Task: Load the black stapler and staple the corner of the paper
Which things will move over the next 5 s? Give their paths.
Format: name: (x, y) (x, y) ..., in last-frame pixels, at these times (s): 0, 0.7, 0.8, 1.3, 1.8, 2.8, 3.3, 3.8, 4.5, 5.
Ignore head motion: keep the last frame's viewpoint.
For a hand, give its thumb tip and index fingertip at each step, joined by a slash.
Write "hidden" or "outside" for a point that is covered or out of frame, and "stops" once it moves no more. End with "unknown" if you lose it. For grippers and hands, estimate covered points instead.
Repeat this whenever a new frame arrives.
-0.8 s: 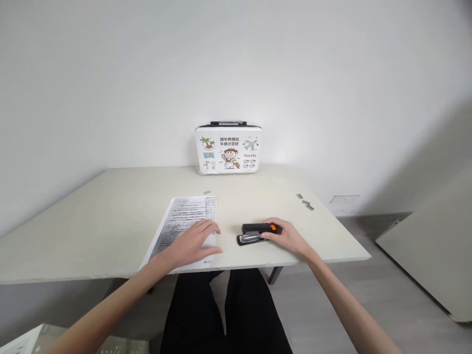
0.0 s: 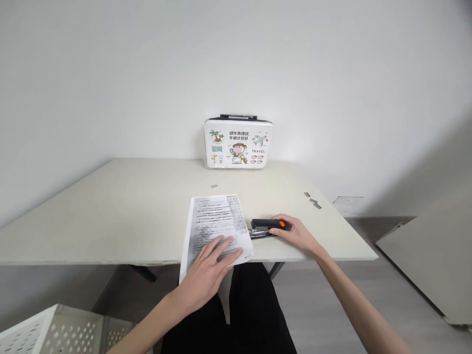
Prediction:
printed paper sheets: (215, 234) (227, 237) stops
left hand: (226, 266)/(243, 251) (249, 280)/(258, 257) (253, 275)/(257, 250) (262, 242)/(256, 217) stops
right hand: (270, 230)/(270, 224) (274, 228)/(271, 225) (276, 221)/(270, 223) (247, 205)/(243, 212) (245, 206)/(243, 212) (244, 213)/(242, 216) (249, 211)/(242, 212) stops

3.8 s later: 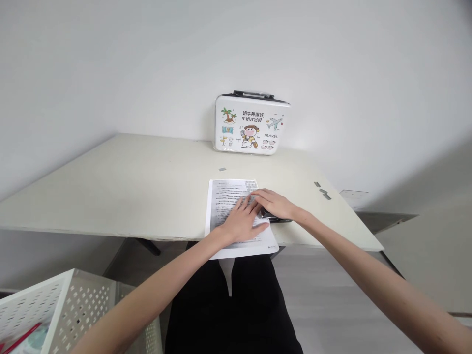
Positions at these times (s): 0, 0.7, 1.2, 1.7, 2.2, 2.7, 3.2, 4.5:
black stapler with orange button: (272, 215) (272, 216) (272, 217) (270, 216) (275, 210) (279, 208) (278, 211) (312, 186)
printed paper sheets: (237, 217) (238, 217) (237, 217) (237, 217) (237, 218) (237, 218) (230, 214) (285, 184)
right hand: (257, 196)/(249, 196) (257, 196)/(249, 196) (257, 196)/(250, 197) (256, 198)/(250, 196) (255, 199)/(249, 190) (251, 199)/(247, 192) (284, 218)/(282, 207) (320, 193)/(318, 190)

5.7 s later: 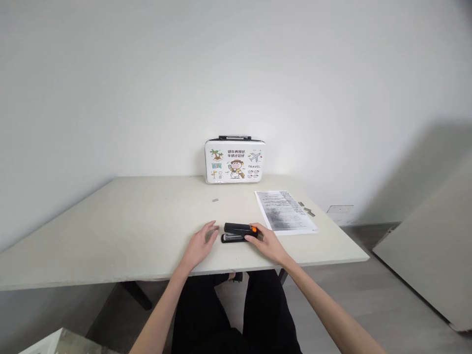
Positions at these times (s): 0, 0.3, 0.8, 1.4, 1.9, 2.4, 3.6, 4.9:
black stapler with orange button: (240, 232) (240, 233) (240, 233) (242, 234) (237, 242) (235, 244) (209, 210) (203, 203)
strip of staples: hidden hidden hidden hidden hidden (207, 246) (192, 245) (309, 218)
left hand: (217, 231)/(217, 222) (217, 231)/(218, 225) (208, 225)/(212, 223) (204, 222)/(207, 224) (208, 230)/(218, 226) (207, 234)/(213, 230) (194, 236)/(195, 229) (198, 228)/(204, 222)
right hand: (246, 235)/(247, 229) (255, 226)/(247, 229) (256, 226)/(246, 225) (247, 238)/(248, 231) (253, 247)/(244, 242) (258, 248)/(239, 249) (211, 211)/(213, 207) (309, 220)/(310, 216)

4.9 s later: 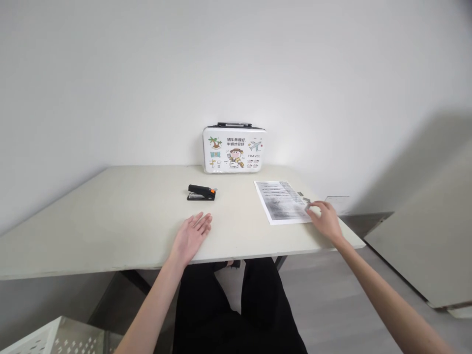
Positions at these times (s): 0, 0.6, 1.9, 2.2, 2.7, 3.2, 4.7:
strip of staples: (307, 207) (321, 209) stops
left hand: (196, 217)/(202, 211) (198, 216)/(205, 209) (196, 218)/(202, 210) (196, 218)/(201, 210) (197, 218)/(202, 212) (197, 218)/(203, 212) (217, 223)/(221, 226)
right hand: (307, 209)/(308, 205) (321, 209)/(322, 206) (325, 212)/(322, 212) (324, 212)/(321, 211) (324, 212)/(321, 212) (324, 212)/(321, 212) (260, 218)/(267, 209)

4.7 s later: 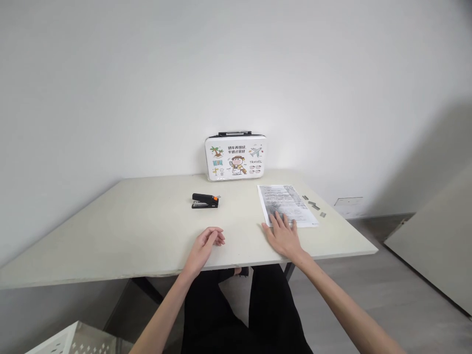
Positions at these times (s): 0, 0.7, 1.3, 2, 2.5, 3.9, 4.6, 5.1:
black stapler with orange button: (205, 201) (205, 201) (205, 201) (205, 201) (205, 201) (208, 201) (206, 197) (241, 215)
printed paper sheets: (285, 205) (285, 206) (284, 209) (278, 214) (274, 217) (264, 218) (239, 223) (230, 236)
left hand: (219, 231)/(223, 234) (217, 230)/(221, 234) (217, 230)/(221, 233) (219, 229)/(222, 232) (219, 229)/(223, 232) (211, 204)/(211, 199) (203, 195)/(203, 190) (241, 214)/(246, 208)
right hand: (263, 225)/(270, 215) (268, 227)/(271, 219) (268, 228)/(269, 222) (264, 236)/(265, 231) (259, 238)/(262, 233) (247, 242)/(250, 237) (211, 253)/(218, 244) (241, 221)/(240, 207)

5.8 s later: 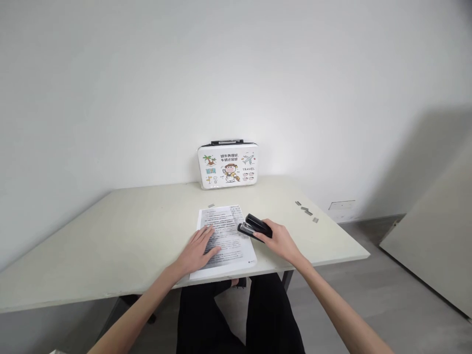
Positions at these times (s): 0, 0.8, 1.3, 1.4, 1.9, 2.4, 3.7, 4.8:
black stapler with orange button: (255, 228) (264, 235) stops
printed paper sheets: (222, 240) (189, 243) (182, 244) stops
strip of staples: (211, 206) (211, 206) (211, 206) (211, 206) (211, 206) (211, 206) (237, 219) (241, 228)
left hand: (220, 248)/(217, 230) (185, 253)/(188, 234) (190, 244)/(193, 230) (206, 243)/(209, 236) (257, 239)/(252, 236) (246, 238)/(242, 236) (236, 220)/(238, 221) (240, 224)/(242, 229)
right hand: (256, 232)/(257, 227) (264, 237)/(263, 230) (277, 222)/(269, 228) (276, 223)/(270, 229) (279, 221)/(272, 224) (278, 221)/(271, 230) stops

